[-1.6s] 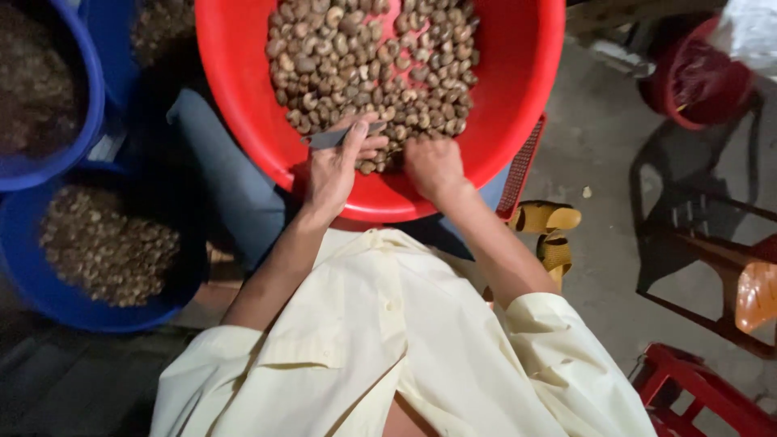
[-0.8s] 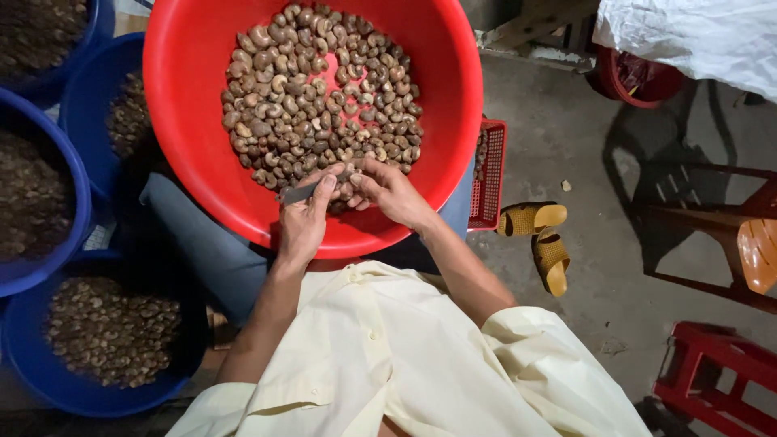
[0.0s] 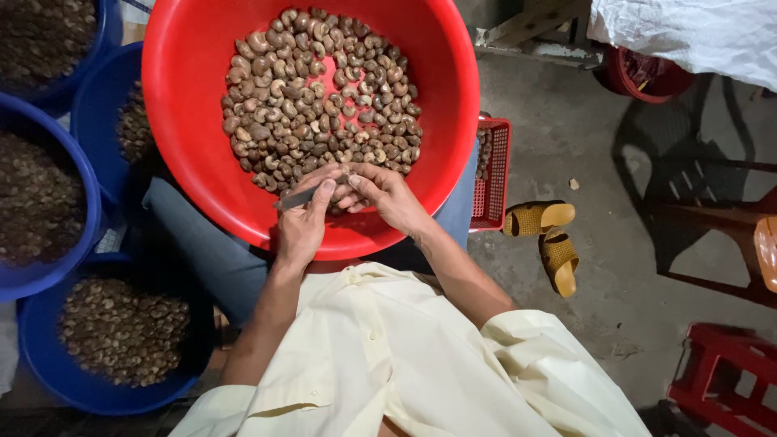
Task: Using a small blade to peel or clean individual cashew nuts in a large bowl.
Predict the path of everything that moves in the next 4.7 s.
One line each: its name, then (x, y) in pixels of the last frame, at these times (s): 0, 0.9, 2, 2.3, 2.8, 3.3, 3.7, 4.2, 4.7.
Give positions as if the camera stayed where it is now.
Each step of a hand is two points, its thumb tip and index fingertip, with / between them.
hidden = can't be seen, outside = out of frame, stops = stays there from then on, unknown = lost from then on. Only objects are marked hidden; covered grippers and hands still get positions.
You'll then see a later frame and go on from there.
cashew nut: (342, 177) (345, 177) (343, 176) (346, 178) (348, 177) (348, 180) (404, 156) hidden hidden
left hand: (331, 179)/(339, 174) (335, 184)/(343, 176) (321, 180)/(331, 170) (328, 184)/(337, 175) (331, 184)/(340, 175) (330, 183)/(340, 177) (320, 180)/(332, 172) (319, 180)/(331, 174) (306, 177)/(319, 165)
right hand: (351, 179)/(338, 169) (353, 180)/(339, 167) (350, 182)/(342, 166) (348, 183)/(340, 167) (344, 188)/(338, 162) (343, 191)/(338, 165) (390, 162)/(398, 142) (504, 175)/(504, 164) (397, 153)/(379, 132)

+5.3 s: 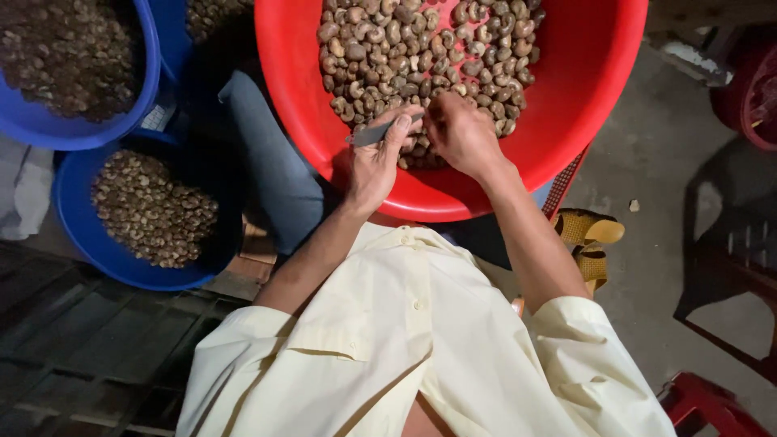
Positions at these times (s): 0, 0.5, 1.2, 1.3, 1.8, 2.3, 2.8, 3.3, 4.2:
small grey blade: (380, 130) (397, 140) (398, 140) (399, 141) (399, 141) (402, 142) (400, 143) stops
left hand: (405, 119)/(418, 109) (428, 132)/(438, 124) (427, 131)/(441, 125) (428, 134)/(442, 127) (427, 132)/(442, 124) (433, 136)/(447, 125) (429, 137)/(441, 129) stops
right hand: (433, 121)/(436, 114) (438, 141)/(437, 121) (433, 148)/(446, 122) (435, 146)/(448, 125) (433, 145)/(451, 127) (432, 145)/(450, 129) (435, 140)/(449, 127) (433, 141)/(440, 127) (448, 139)/(447, 118)

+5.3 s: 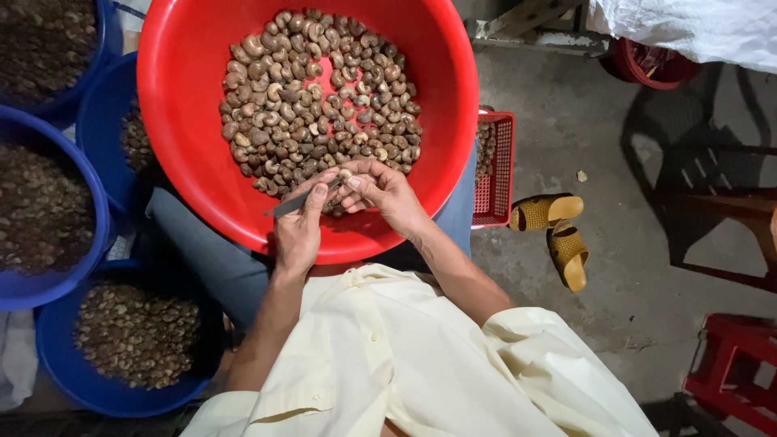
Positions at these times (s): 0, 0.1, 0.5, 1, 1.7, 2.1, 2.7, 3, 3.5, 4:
small grey blade: (299, 202) (300, 203) (296, 202) (303, 198) (310, 195) (279, 195) (275, 197) (277, 196) (292, 194) (297, 197)
left hand: (321, 188)/(332, 177) (323, 188)/(333, 179) (318, 186)/(331, 176) (323, 185)/(336, 174) (329, 184)/(340, 175) (288, 178)/(297, 159) (285, 181)/(290, 161) (288, 180)/(295, 162) (304, 180)/(314, 165) (312, 184)/(324, 170)
right hand: (350, 182)/(343, 167) (348, 182)/(343, 168) (351, 184)/(346, 169) (523, 127)/(522, 129) (514, 140)/(517, 132) (339, 160)/(334, 143) (323, 193)/(323, 188) (332, 196)/(332, 192) (337, 177)/(337, 175) (346, 178)/(342, 163)

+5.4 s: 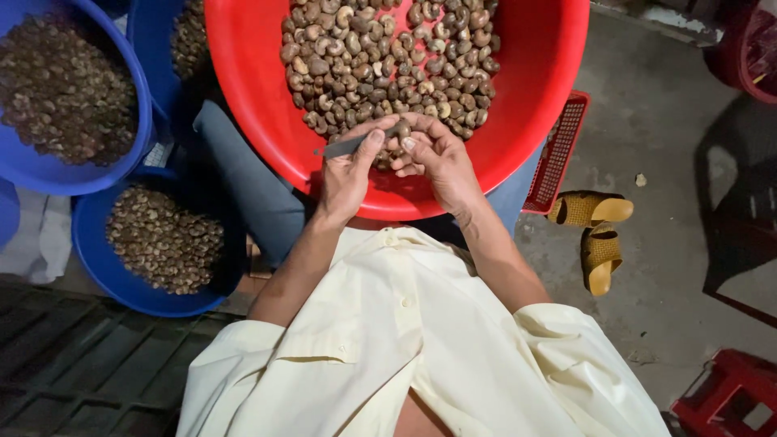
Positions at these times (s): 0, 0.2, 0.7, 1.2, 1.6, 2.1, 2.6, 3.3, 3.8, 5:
small grey blade: (353, 143) (355, 146) (363, 150) (364, 149) (369, 146) (366, 142) (363, 143) (351, 144) stops
cashew nut: (402, 129) (405, 131) (412, 132) (455, 129) hidden hidden hidden hidden hidden hidden
cashew nut: hidden hidden hidden hidden hidden hidden hidden (408, 117) (407, 127) (403, 135)
left hand: (380, 132)/(391, 122) (383, 135)/(396, 126) (393, 143)/(406, 134) (391, 141)/(406, 132) (392, 139)/(406, 130) (388, 136)/(400, 126) (381, 137)/(396, 128) (371, 130)/(389, 116) (379, 137)/(391, 125) (376, 139)/(391, 127)
right hand: (405, 142)/(402, 119) (402, 148)/(405, 119) (406, 149)/(414, 118) (443, 135)/(460, 108) (583, 140)/(597, 139) (576, 108)/(591, 93) (440, 88)/(436, 54) (416, 123)/(412, 113) (414, 135)/(409, 114) (406, 144)/(410, 128)

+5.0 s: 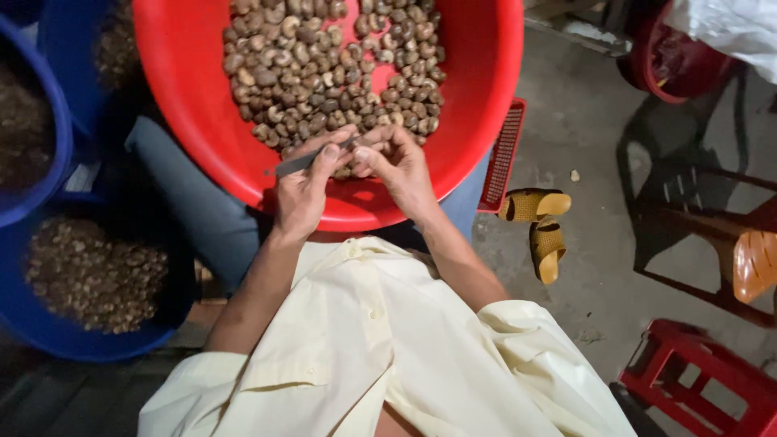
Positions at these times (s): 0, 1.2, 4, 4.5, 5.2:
small grey blade: (307, 159) (320, 154) stops
left hand: (333, 148)/(347, 136) (345, 145)/(357, 134) (353, 142)/(362, 133) (351, 141)/(360, 133) (346, 142)/(360, 133)
right hand: (363, 152)/(365, 136) (542, 149)/(531, 155) unknown

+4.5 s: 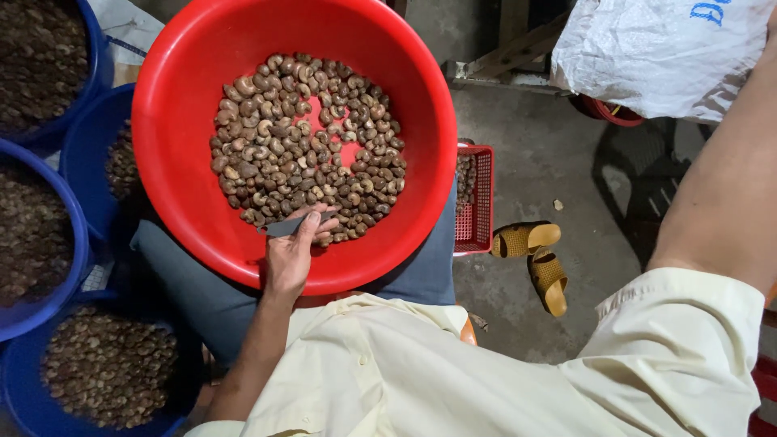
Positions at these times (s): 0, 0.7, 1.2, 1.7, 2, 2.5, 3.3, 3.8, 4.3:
small grey blade: (296, 223) (295, 227) (292, 227) (292, 234) (298, 233) (294, 234) (295, 234) (292, 236) (288, 239)

